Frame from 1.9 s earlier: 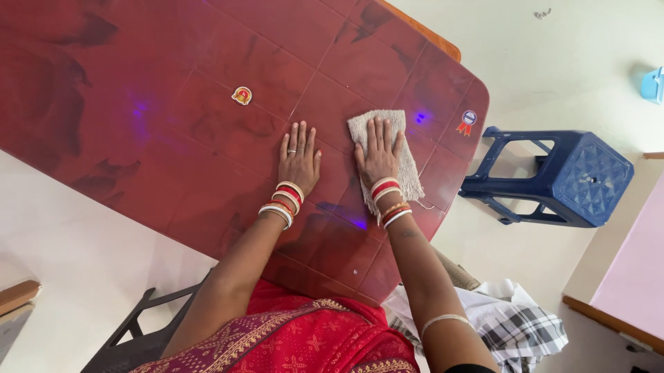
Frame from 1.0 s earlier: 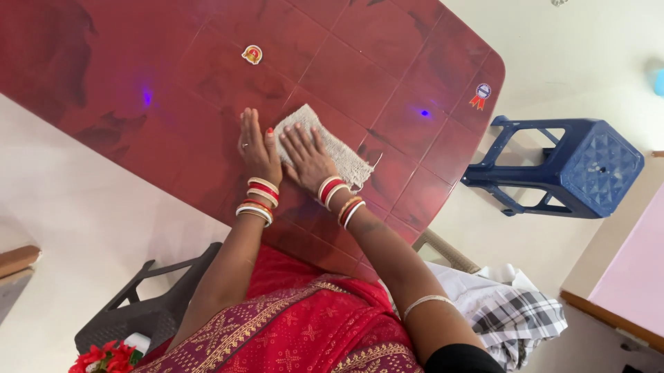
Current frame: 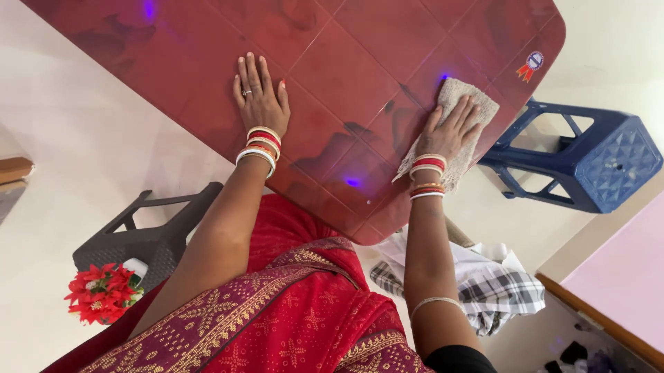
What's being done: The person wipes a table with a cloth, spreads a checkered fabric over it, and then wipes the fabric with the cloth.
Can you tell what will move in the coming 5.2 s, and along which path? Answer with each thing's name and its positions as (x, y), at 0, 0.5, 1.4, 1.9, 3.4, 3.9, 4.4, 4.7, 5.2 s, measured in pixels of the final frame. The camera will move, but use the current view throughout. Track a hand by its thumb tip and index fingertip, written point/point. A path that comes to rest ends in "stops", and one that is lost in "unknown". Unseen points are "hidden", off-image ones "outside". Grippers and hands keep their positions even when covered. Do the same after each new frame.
beige woven wiping cloth: (452, 133) (306, 152) (334, 170) (276, 72) outside outside outside outside outside
left hand: (281, 82)/(258, 57) (274, 90)/(266, 64) (205, 71)/(200, 45) (199, 69)/(188, 36) outside outside outside outside outside
right hand: (439, 108)/(468, 95) (280, 141)/(300, 117) (321, 139)/(351, 135) (242, 50)/(265, 24) outside outside outside outside outside

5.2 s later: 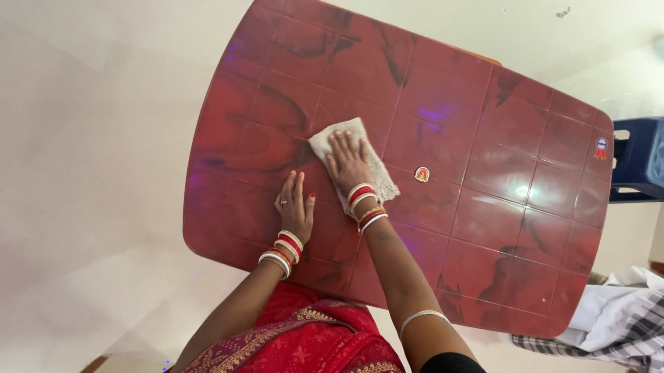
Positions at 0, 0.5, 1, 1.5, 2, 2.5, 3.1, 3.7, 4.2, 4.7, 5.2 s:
beige woven wiping cloth: (353, 164) (416, 173) (336, 71) (257, 127) (265, 192) (423, 236) (552, 312) (515, 308) (568, 297) (567, 291) (573, 293)
left hand: (312, 196)/(301, 174) (278, 157)/(271, 135) (275, 151)/(265, 129) (249, 156)/(231, 134) (241, 195)/(234, 173) (344, 224)/(348, 202) (450, 276)/(452, 256) (489, 274)/(486, 255) (490, 274)/(487, 254) (491, 276)/(486, 256) (531, 285)/(533, 268)
right hand: (329, 157)/(333, 135) (406, 149)/(428, 140) (311, 52)/(324, 29) (227, 134)/(218, 105) (238, 197)/(233, 170) (416, 216)/(433, 204) (556, 295)/(567, 287) (495, 294)/(517, 282) (559, 279)/(573, 266) (553, 273)/(574, 263) (554, 275)/(575, 263)

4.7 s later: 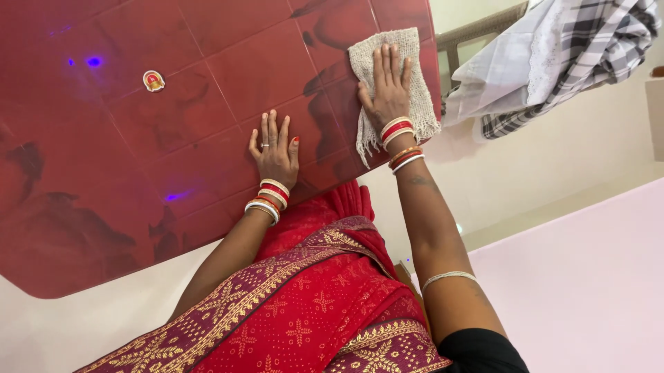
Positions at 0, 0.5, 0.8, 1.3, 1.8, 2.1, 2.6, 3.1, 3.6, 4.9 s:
beige woven wiping cloth: (392, 89) (393, 89) (373, 90) (386, 66) (389, 64) (393, 58) (385, 55) (383, 61) (377, 65) (363, 6)
left hand: (295, 138)/(286, 118) (337, 116)/(333, 94) (333, 77)/(318, 53) (332, 78)/(317, 53) (397, 31)/(384, 10) (375, 25)/outside (364, 19)/outside (369, 24)/outside (391, 62)/(398, 26) outside
right hand: (362, 82)/(379, 48) (356, 85)/(376, 50) (383, 64)/(365, 51) (424, 14)/(425, 10) (405, 67)/(410, 58) (386, 80)/(392, 54) (377, 90)/(381, 86) (366, 97)/(367, 84) (366, 121)/(368, 96) outside

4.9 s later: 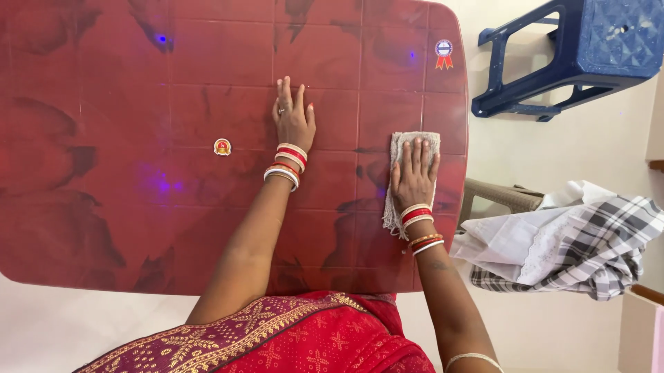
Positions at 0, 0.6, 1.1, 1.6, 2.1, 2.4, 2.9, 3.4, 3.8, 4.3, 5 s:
beige woven wiping cloth: (413, 180) (377, 118) (366, 121) (443, 172) (431, 240) (426, 244) (398, 256) (362, 271) (215, 220) (36, 222) (16, 225)
left hand: (311, 105)/(303, 85) (313, 105)/(309, 87) (355, 175)/(345, 149) (351, 223)/(349, 197) (332, 255)/(332, 229) (307, 276)/(305, 254) outside outside/(318, 314) (172, 309)/(163, 253) (53, 287)/(29, 264) (48, 286)/(7, 271)
right hand: (397, 164)/(409, 141) (357, 106)/(371, 79) (349, 113)/(359, 86) (440, 153)/(463, 136) (423, 225)/(443, 210) (420, 226)/(439, 211) (398, 242)/(418, 227) (357, 247)/(382, 238) (214, 226)/(226, 205) (33, 220)/(25, 197) (15, 223)/outside

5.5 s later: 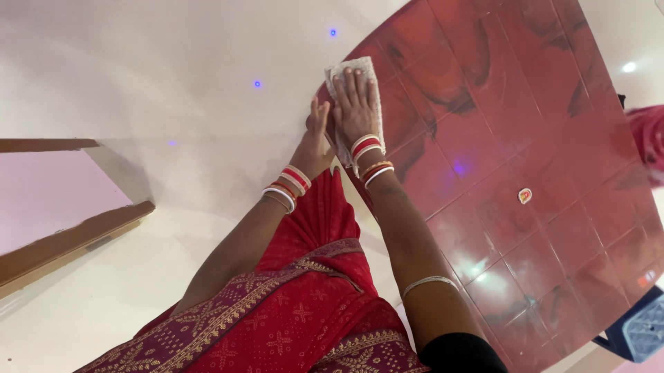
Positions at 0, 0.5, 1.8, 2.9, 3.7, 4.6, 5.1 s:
beige woven wiping cloth: (355, 109) (438, 225) (541, 70) (493, 219) (391, 89) (336, 98) (374, 175)
left hand: (337, 148)/(326, 101) (350, 131)/(357, 101) (382, 85)/(375, 66) (394, 106)/(398, 83) (376, 105)/(380, 72) (323, 70)/(329, 69) (334, 94)/(342, 67)
right hand: (338, 105)/(338, 76) (433, 212)/(451, 199) (540, 51)/(560, 39) (508, 204)/(527, 217) (373, 80)/(391, 61) (320, 88)/(343, 76) (359, 172)/(373, 167)

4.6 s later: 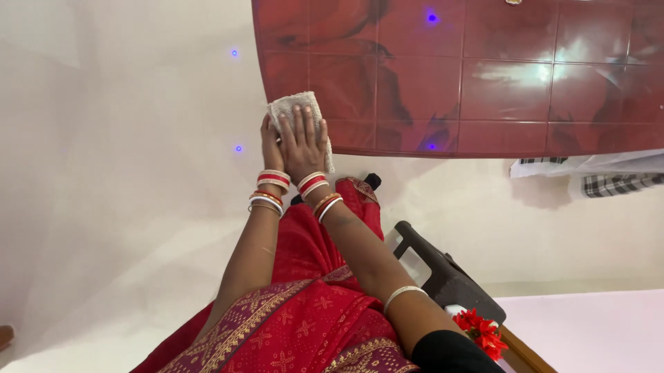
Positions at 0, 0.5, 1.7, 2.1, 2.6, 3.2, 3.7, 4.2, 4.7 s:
beige woven wiping cloth: (300, 130) (382, 138) (612, 143) (614, 145) (546, 147) (644, 147) (615, 307) outside (464, 351)
left hand: (269, 121)/(271, 112) (295, 129)/(278, 108) (525, 140)/(541, 110) (526, 136)/(539, 111) (528, 138)/(535, 115) (533, 138)/(535, 118) (533, 146)/(536, 125) (511, 151)/(511, 129) (489, 161)/(488, 139)
right hand: (282, 137)/(285, 112) (373, 149)/(378, 134) (604, 138)/(616, 126) (601, 137)/(622, 127) (544, 154)/(557, 141) (639, 146)/(658, 135) (629, 308)/(625, 301) outside outside/(500, 372)

